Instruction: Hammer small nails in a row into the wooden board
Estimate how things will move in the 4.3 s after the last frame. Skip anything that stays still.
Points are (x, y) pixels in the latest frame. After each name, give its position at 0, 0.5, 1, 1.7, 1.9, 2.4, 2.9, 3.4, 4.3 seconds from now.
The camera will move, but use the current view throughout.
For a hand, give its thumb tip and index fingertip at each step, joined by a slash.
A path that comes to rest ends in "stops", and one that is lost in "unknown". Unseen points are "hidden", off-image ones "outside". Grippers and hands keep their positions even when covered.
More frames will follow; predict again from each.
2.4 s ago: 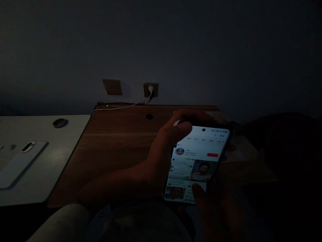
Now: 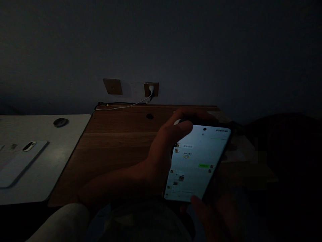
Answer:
right hand: (193, 186)/(196, 155) (193, 187)/(194, 164) (194, 187)/(198, 157) (194, 187)/(198, 158) (194, 187)/(198, 159) (193, 189)/(199, 159) (190, 184)/(212, 159) (193, 181)/(221, 163) (193, 183)/(216, 169)

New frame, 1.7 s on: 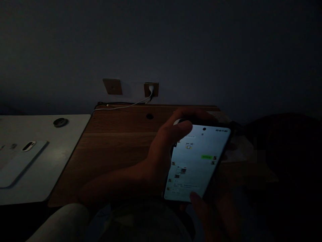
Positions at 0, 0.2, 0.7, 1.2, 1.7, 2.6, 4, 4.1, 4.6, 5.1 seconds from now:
left hand: (193, 116)/(207, 120) (194, 117)/(207, 120) (191, 116)/(207, 120) (194, 117)/(208, 121) (195, 118)/(208, 120) (193, 116)/(208, 119) (195, 125)/(208, 123) (194, 121)/(208, 123) (189, 117)/(211, 122) (189, 116)/(207, 120)
right hand: (194, 186)/(198, 157) (194, 187)/(198, 158) (193, 188)/(199, 158) (190, 184)/(212, 158) (193, 181)/(221, 162) (193, 183)/(216, 169) (198, 181)/(218, 167) (197, 182)/(212, 167) (199, 183)/(213, 170) (183, 193)/(209, 168)

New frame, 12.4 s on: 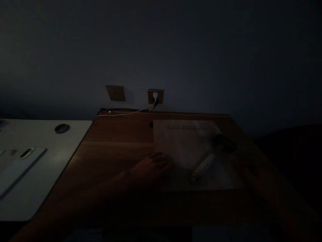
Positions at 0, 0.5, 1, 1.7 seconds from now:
pale wooden board: (194, 154) (161, 154) (156, 156) (156, 156)
hammer with pale handle: (210, 159) (175, 160) stops
left hand: (168, 177)/(173, 167) (127, 157)/(132, 154) (138, 128)/(140, 124) (137, 127)/(140, 125)
right hand: (241, 162)/(239, 161) (205, 149)/(205, 148) (181, 124)/(181, 126) (177, 127)/(173, 126)

